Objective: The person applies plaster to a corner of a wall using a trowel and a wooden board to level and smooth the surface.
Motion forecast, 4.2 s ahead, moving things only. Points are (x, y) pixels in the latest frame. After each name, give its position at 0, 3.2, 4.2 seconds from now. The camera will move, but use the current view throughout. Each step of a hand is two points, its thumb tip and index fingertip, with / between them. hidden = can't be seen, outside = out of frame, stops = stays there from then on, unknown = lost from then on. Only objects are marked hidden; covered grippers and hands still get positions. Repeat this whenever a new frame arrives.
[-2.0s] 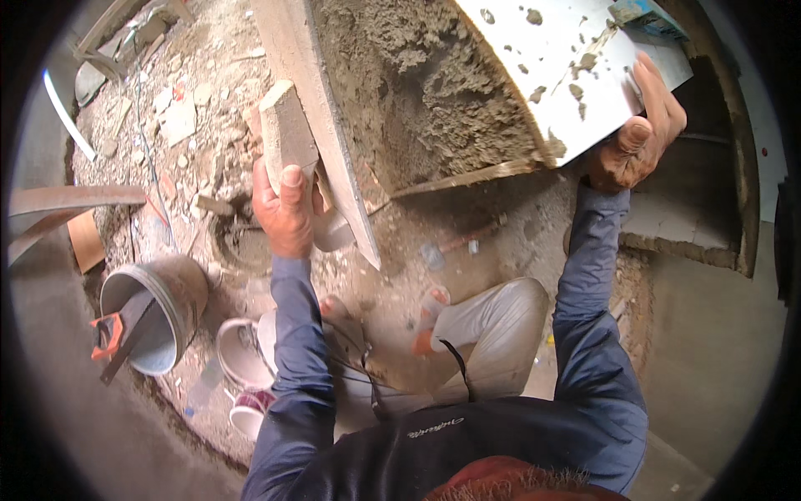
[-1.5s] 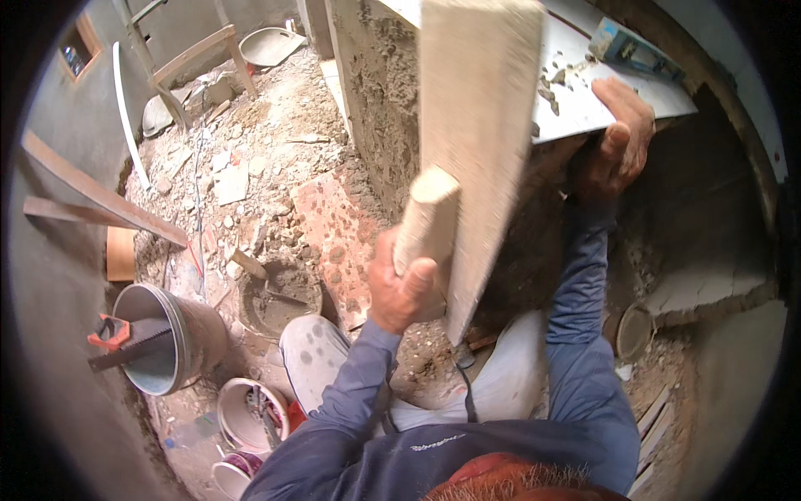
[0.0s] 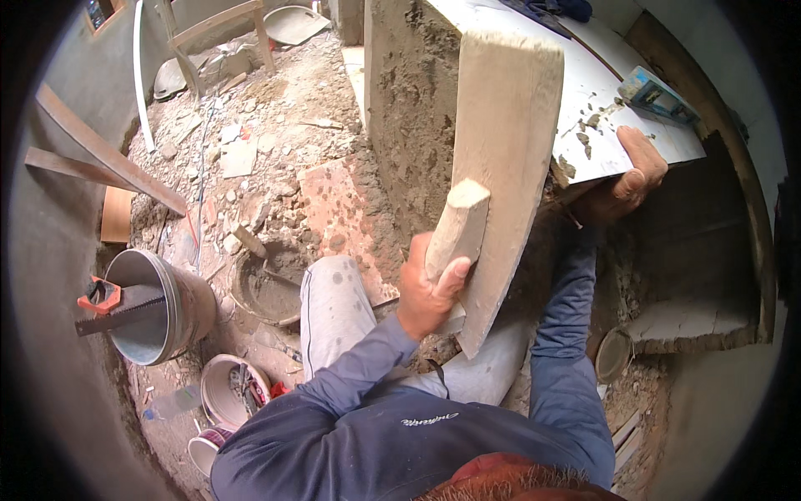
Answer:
wooden plastering float: (498, 188) (404, 160) (417, 140)
left hand: (464, 257)/(447, 238) (380, 126)/(389, 140) (394, 93)/(399, 115)

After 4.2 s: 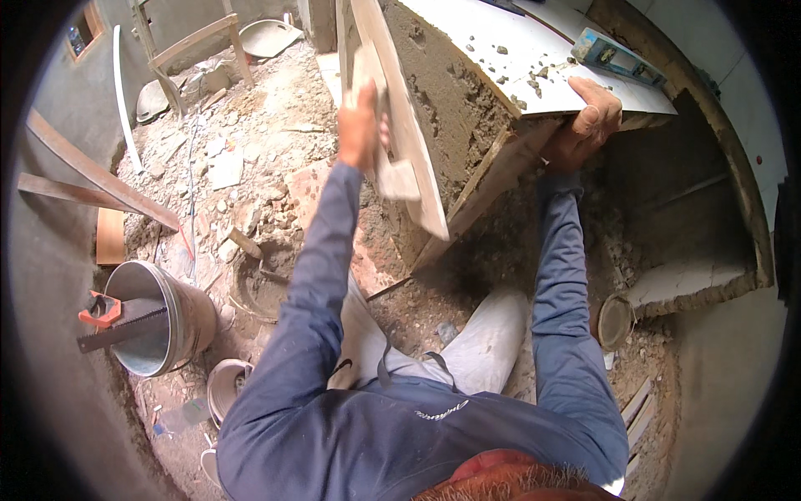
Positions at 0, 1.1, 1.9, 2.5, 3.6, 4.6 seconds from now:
wooden plastering float: (398, 123) (456, 97) (483, 144) (419, 226) (409, 171) (396, 192)
left hand: (373, 82)/(380, 103) (454, 42)/(426, 41) (457, 145)/(436, 138) (403, 206)/(406, 216) (389, 145)/(393, 157) (374, 171)/(382, 180)
right hand: (592, 113)/(572, 81) (594, 114)/(575, 83) (588, 112)/(574, 83) (582, 115)/(580, 85) (587, 111)/(582, 83) (572, 106)/(594, 90)

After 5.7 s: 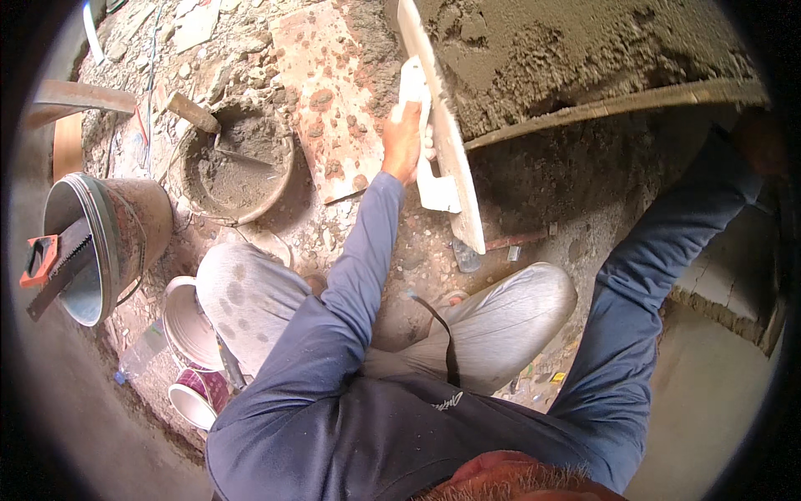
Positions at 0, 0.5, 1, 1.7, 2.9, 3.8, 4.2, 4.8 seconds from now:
wooden plastering float: (441, 125) (430, 90) (424, 115) (416, 11) (429, 115) (533, 85) (652, 105) (462, 80)
left hand: (415, 97)/(422, 113) (397, 42)/(403, 56) (407, 126)/(407, 133) outside (410, 125)/(394, 110) outside unknown

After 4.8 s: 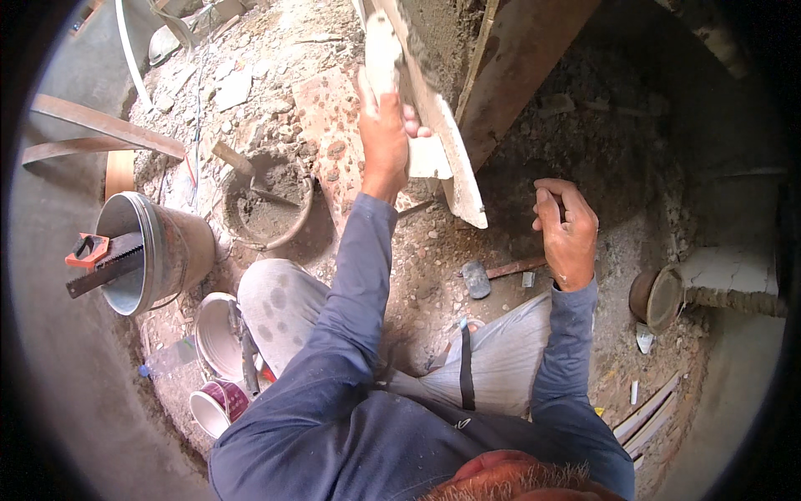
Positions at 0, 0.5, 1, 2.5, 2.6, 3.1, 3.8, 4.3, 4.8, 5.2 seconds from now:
wooden plastering float: (423, 106) (430, 154) (467, 18) (347, 138) (331, 138) (126, 143) (135, 174) (138, 190) (173, 158) (163, 155)
metal trowel with wooden handle: (252, 182) (252, 182) (252, 182) (252, 182) (252, 182) (252, 182) (247, 152) (282, 156) (422, 252) (395, 171)
left hand: (390, 87)/(398, 90) (409, 151)/(414, 154) outside (362, 139)/(331, 120) (339, 126)/(307, 114) (122, 127)/(110, 138) (118, 194)/(115, 201) (120, 198)/(122, 205) (146, 160)/(146, 169) (146, 157)/(142, 166)
right hand: (543, 193)/(540, 185) (533, 190)/(529, 186) (539, 193)/(536, 184) (526, 176)/(521, 171) (502, 185)/(499, 186) (420, 244)/(415, 231) (248, 182)/(246, 178) (307, 144)/(290, 137) (416, 261)/(426, 261) (390, 157)/(391, 165)

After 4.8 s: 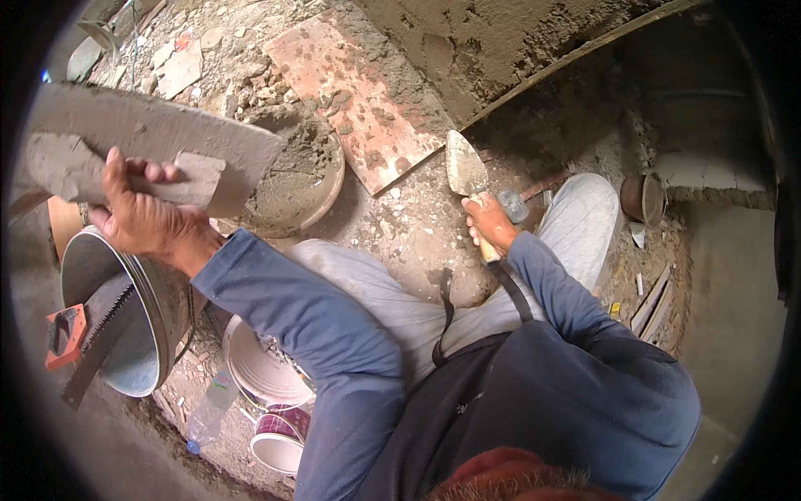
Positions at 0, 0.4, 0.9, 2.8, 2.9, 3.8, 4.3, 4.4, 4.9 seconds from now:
wooden plastering float: (144, 153) (131, 148) (111, 190) (143, 414) (155, 420) (255, 349) (265, 359) stops
metal trowel with wooden handle: (471, 188) (407, 114) (392, 86) (301, 67) (295, 67) (339, 107) (387, 124) (391, 122) (407, 107)
left hand: (114, 155)/(113, 174) (117, 144)/(109, 167) (99, 196)/(96, 216) (127, 434)/(123, 428) (149, 442)/(143, 437) (275, 379)/(258, 378) (211, 400)/(203, 418) (210, 394)/(200, 407) (201, 394)/(190, 404)
right hand: (461, 199)/(464, 198) (395, 102)/(395, 110) (383, 81)/(385, 87) (350, 99)/(338, 80) (346, 101)/(335, 81) (391, 126)/(386, 101) (421, 165)/(416, 131) (420, 166)/(417, 133) (435, 156)/(438, 133)

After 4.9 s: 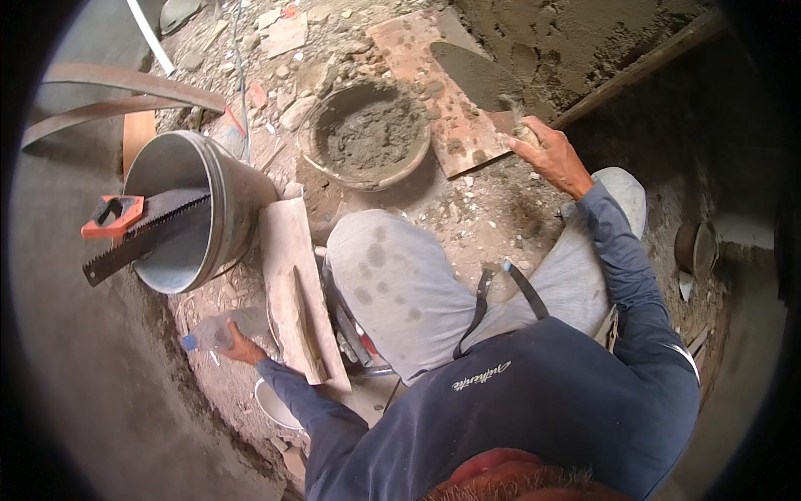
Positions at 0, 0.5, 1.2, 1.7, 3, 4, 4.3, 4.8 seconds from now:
metal trowel with wooden handle: (496, 94) (499, 98) (507, 110) (505, 109) (386, 136) (383, 119) (389, 136) (409, 95)
clear plastic bottle with blue cap: (228, 329) (199, 291) (283, 211) (279, 225) (195, 369) (220, 298) (228, 295) (215, 311)
left hand: (228, 319)/(212, 326) (220, 292)/(168, 284) (264, 222)/(252, 165) (268, 221)/(266, 166) (184, 355)/(157, 366) (233, 283)/(212, 291) (243, 288)/(235, 295) (256, 302)/(255, 296)
right hand: (513, 142)/(519, 127) (515, 150)/(517, 135) (523, 163)/(523, 141) (525, 160)/(525, 137) (403, 125)/(405, 124) (394, 113)/(398, 113) (408, 136)/(413, 133) (396, 106)/(401, 104)

